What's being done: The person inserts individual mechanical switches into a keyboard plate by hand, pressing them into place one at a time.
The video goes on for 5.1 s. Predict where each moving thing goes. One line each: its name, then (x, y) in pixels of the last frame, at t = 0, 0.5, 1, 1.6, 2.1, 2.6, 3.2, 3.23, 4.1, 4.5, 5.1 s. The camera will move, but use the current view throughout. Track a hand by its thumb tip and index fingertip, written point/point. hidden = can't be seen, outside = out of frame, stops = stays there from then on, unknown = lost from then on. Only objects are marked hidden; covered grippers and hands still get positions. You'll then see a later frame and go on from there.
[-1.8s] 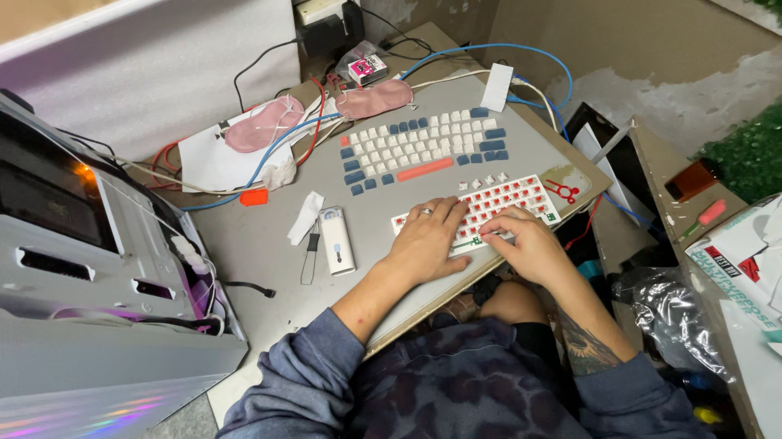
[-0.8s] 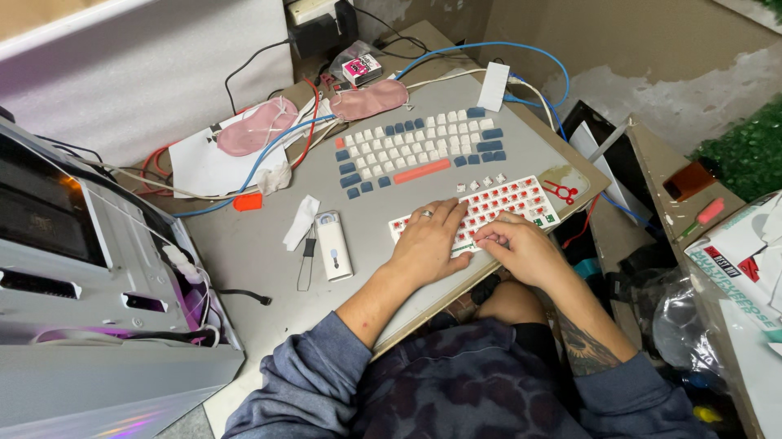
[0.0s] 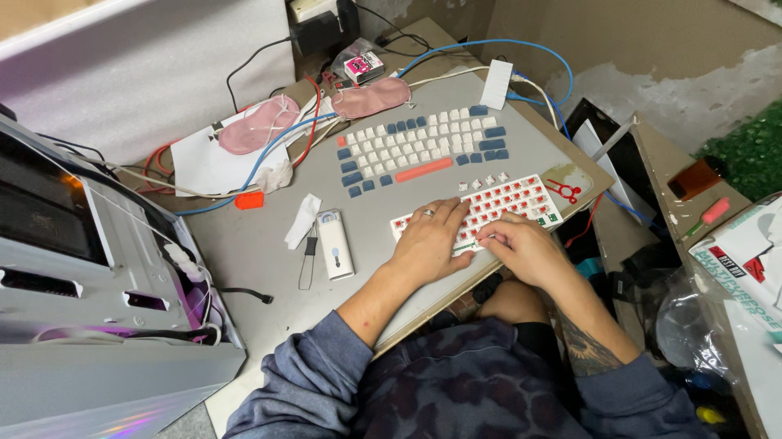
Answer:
small mechanical switch: (463, 187) (463, 187) (463, 187) (463, 187) (463, 187) (463, 187) (463, 187) (463, 187) (471, 183) (474, 182) (485, 187)
left hand: (468, 257)/(464, 201) (467, 256)/(463, 201) (467, 256)/(464, 201) (466, 257)/(464, 201) (467, 257)/(464, 200) (467, 258)/(466, 202) (469, 261)/(460, 199) (468, 261)/(460, 200) (463, 199)/(460, 199) (471, 199)/(471, 181) (485, 197)/(479, 182)
right hand: (485, 243)/(483, 237) (484, 243)/(483, 236) (485, 241)/(483, 235) (487, 242)/(483, 237) (486, 244)/(482, 238) (486, 243)/(484, 238) (497, 231)/(495, 220) (497, 231)/(496, 220) (475, 200)/(476, 191) (479, 185)/(480, 183) (496, 195)/(490, 186)

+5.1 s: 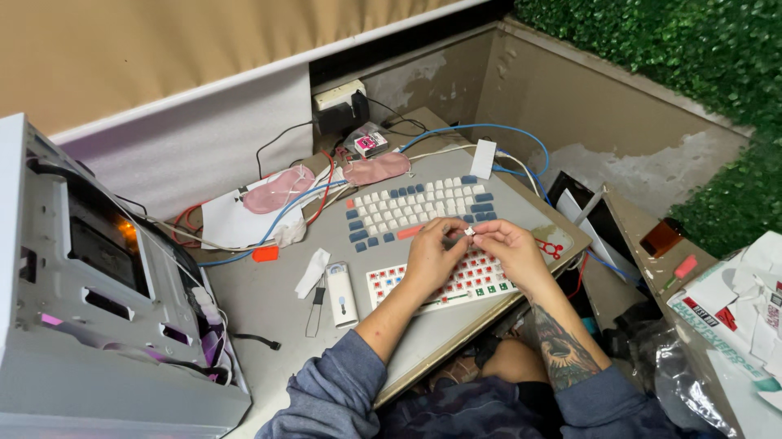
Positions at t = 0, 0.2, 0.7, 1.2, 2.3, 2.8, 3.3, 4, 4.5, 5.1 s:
small mechanical switch: (469, 232) (474, 238) (475, 257) (477, 276) (471, 278) hidden hidden hidden hidden hidden
small mechanical switch: (463, 230) (463, 230) (463, 230) (463, 230) (463, 230) (463, 230) (463, 230) (464, 229) (464, 229) (479, 241)
left hand: (469, 240)/(463, 227) (472, 250)/(468, 239) (475, 266)/(471, 256) (469, 297)/(468, 244) (467, 297)/(466, 244) (468, 296)/(466, 245) (468, 298)/(466, 250) (463, 251)/(458, 236) (466, 244)/(460, 237) (471, 239)/(478, 241)
right hand: (480, 239)/(475, 232) (484, 244)/(479, 237) (485, 263)/(481, 255) (484, 278)/(483, 275) (480, 281)/(479, 277) (477, 281)/(480, 278) (482, 283)/(478, 279) (483, 242)/(482, 235) (473, 239)/(471, 236) (489, 245)/(486, 239)

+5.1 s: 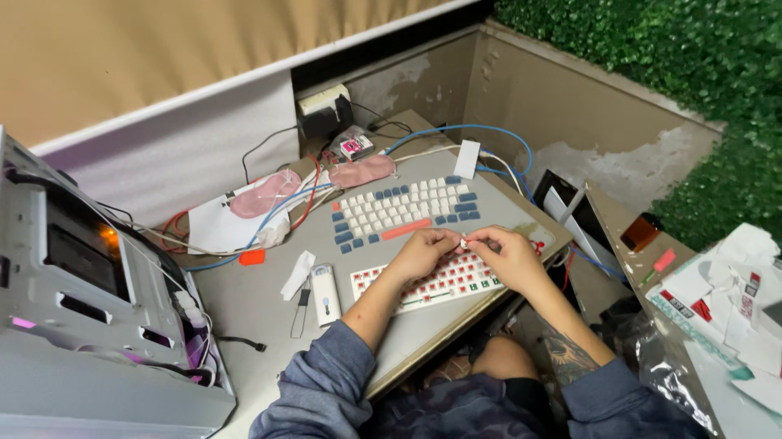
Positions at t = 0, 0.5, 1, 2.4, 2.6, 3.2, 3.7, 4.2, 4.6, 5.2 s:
small mechanical switch: (463, 243) (471, 268) hidden hidden hidden hidden hidden hidden hidden hidden
small mechanical switch: (460, 230) (460, 230) (460, 230) (460, 230) (460, 230) (460, 230) (468, 233) (467, 230) (467, 240) (479, 260)
left hand: (455, 241)/(462, 243) (456, 294)/(453, 245) (454, 293)/(451, 244) (455, 293)/(453, 246) (458, 290)/(454, 244) (461, 262)/(457, 247) (465, 244)/(458, 234) (466, 233)/(466, 231) (461, 248)/(461, 242) (463, 289)/(456, 254)
right hand: (472, 246)/(470, 241) (478, 270)/(479, 265) (477, 277)/(475, 273) (479, 279)/(476, 277) (479, 284)/(475, 280) (486, 250)/(484, 245) (475, 236)/(472, 230) (474, 234)/(468, 226) (474, 250)/(471, 240) (487, 266)/(484, 259)

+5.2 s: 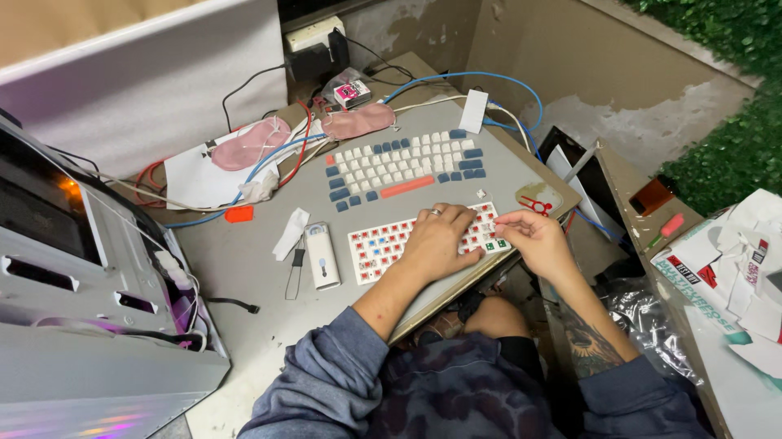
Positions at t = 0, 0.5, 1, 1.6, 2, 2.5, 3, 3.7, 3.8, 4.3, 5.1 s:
small mechanical switch: (481, 193) (481, 193) (481, 193) (481, 193) (481, 193) (481, 193) (481, 193) (495, 194) (496, 191) (505, 194) (505, 231)
left hand: (476, 253)/(471, 215) (475, 251)/(470, 203) (476, 251)/(471, 204) (476, 250)/(471, 203) (476, 249)/(471, 203) (476, 250)/(470, 203) (486, 248)/(478, 207) (493, 202)/(485, 193) (492, 198)/(484, 191) (501, 200)/(502, 196) (504, 240)/(502, 225)
right hand: (501, 230)/(498, 222) (501, 239)/(497, 234) (498, 241)/(495, 234) (499, 241)/(495, 234) (496, 240)/(497, 236) (501, 240)/(497, 235) (503, 219)/(504, 213) (507, 194)/(502, 189) (507, 194)/(503, 188) (513, 199)/(508, 193) (515, 229)/(510, 228)

